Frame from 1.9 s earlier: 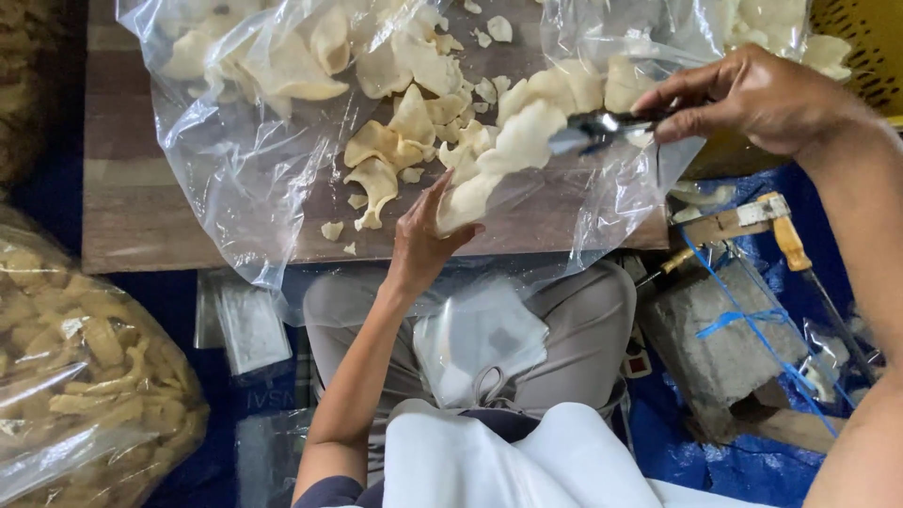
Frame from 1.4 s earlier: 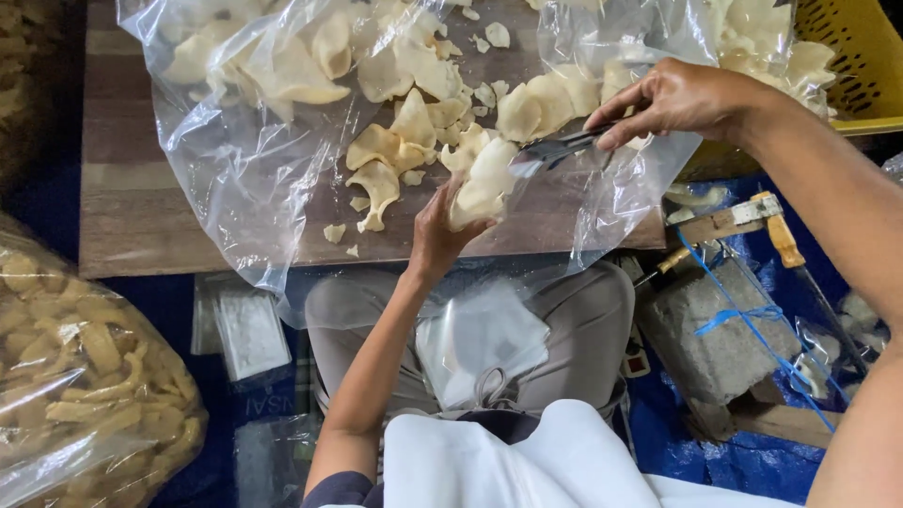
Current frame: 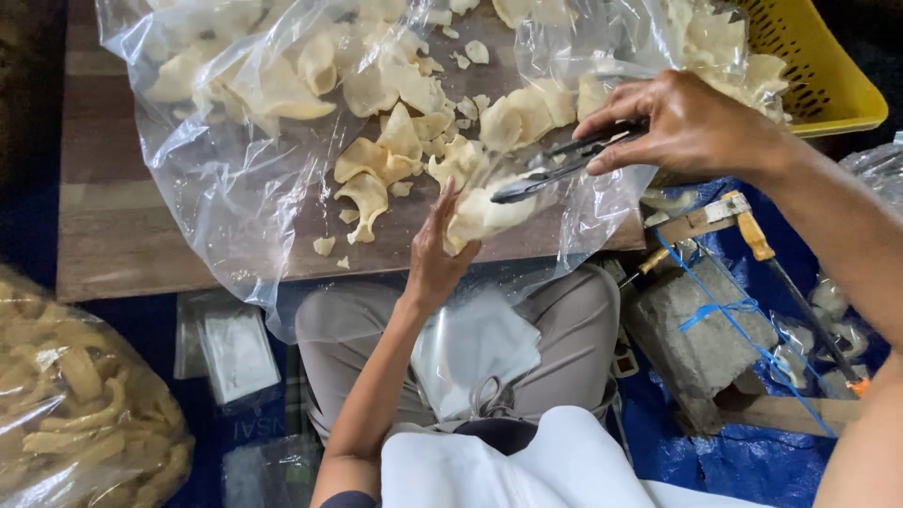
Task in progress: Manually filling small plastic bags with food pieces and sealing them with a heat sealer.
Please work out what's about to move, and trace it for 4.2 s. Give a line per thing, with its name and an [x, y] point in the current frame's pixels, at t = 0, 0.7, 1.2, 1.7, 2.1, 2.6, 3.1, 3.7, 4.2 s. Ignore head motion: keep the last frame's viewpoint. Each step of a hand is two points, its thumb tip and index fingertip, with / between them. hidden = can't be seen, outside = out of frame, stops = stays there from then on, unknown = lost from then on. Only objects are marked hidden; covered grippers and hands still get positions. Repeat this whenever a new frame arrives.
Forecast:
black metal tongs: [567, 161] [513, 175] [513, 182] stops
small clear bag of crackers: [484, 214] [451, 244] [520, 252] [575, 289] [633, 326] [742, 348] [765, 356] [781, 351] [783, 350]
pale curled cracker: [494, 210] [441, 224] [518, 239] [573, 278] [634, 315] [739, 348] [766, 351] [784, 343] [784, 343]
left hand: [477, 244]/[451, 183] [454, 253]/[413, 190] [525, 266]/[493, 194] [557, 283]/[552, 230] [583, 242]/[601, 253] [728, 311]/[742, 285] [775, 293]/[741, 279] [790, 285]/[754, 276] [794, 284]/[756, 276]
right hand: [601, 167]/[590, 141] [497, 212]/[513, 160] [555, 213]/[552, 210] [636, 256]/[624, 257] [722, 297]/[706, 308] [791, 377]/[822, 363] [821, 381]/[827, 395] [848, 377]/[849, 387] [853, 381]/[852, 388]

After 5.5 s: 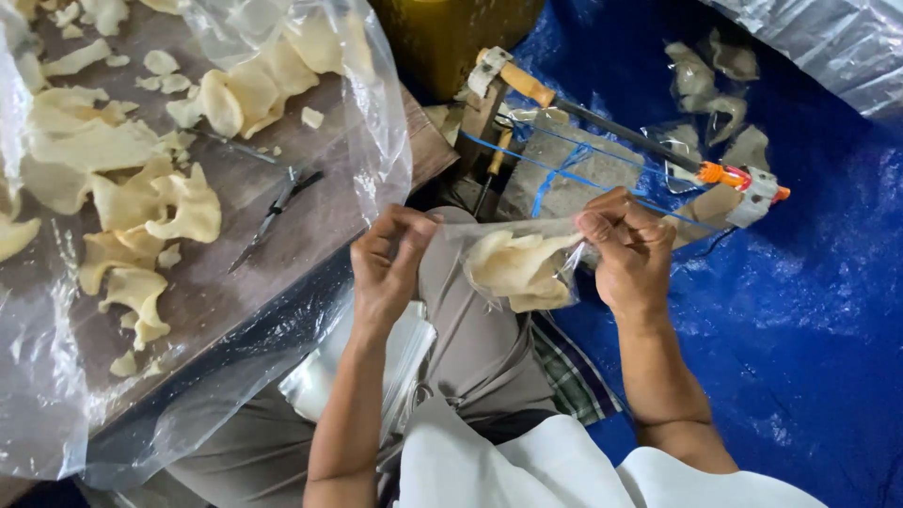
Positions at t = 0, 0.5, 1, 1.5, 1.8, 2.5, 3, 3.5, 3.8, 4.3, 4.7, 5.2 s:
black metal tongs: [286, 188] [286, 188] [286, 188] [286, 188] [286, 188] [286, 188] [286, 188] [286, 188] [286, 188] [286, 188] [233, 119] [343, 101]
small clear bag of crackers: [521, 265] [478, 259] hidden hidden hidden hidden hidden hidden hidden hidden hidden hidden
pale curled cracker: [516, 261] [473, 246] hidden hidden hidden hidden hidden hidden hidden hidden hidden hidden
small empty clear plastic bag: hidden hidden hidden [350, 352] [350, 352] [362, 318] [334, 302] [309, 299] [287, 291] [238, 265] [233, 271] [241, 279]
left hand: [429, 222]/[438, 229] [465, 251]/[430, 208] [331, 297]/[308, 257] [281, 336]/[287, 316] [358, 324]/[309, 303] [371, 309]/[359, 310] [336, 316]/[339, 324] [332, 319]/[331, 325] [299, 323]/[305, 322] [232, 314]/[239, 316] [215, 309]/[218, 299] [210, 318]/[216, 313]
right hand: [583, 212]/[583, 226] [477, 285]/[474, 260] [408, 30]/[400, 18] [403, 286]/[404, 269] [403, 302]/[410, 298] [369, 324]/[370, 308] [336, 294]/[335, 292] [302, 296]/[308, 292] [289, 281]/[297, 274] [245, 210]/[260, 193] [266, 176]/[267, 156] [347, 110]/[324, 80]

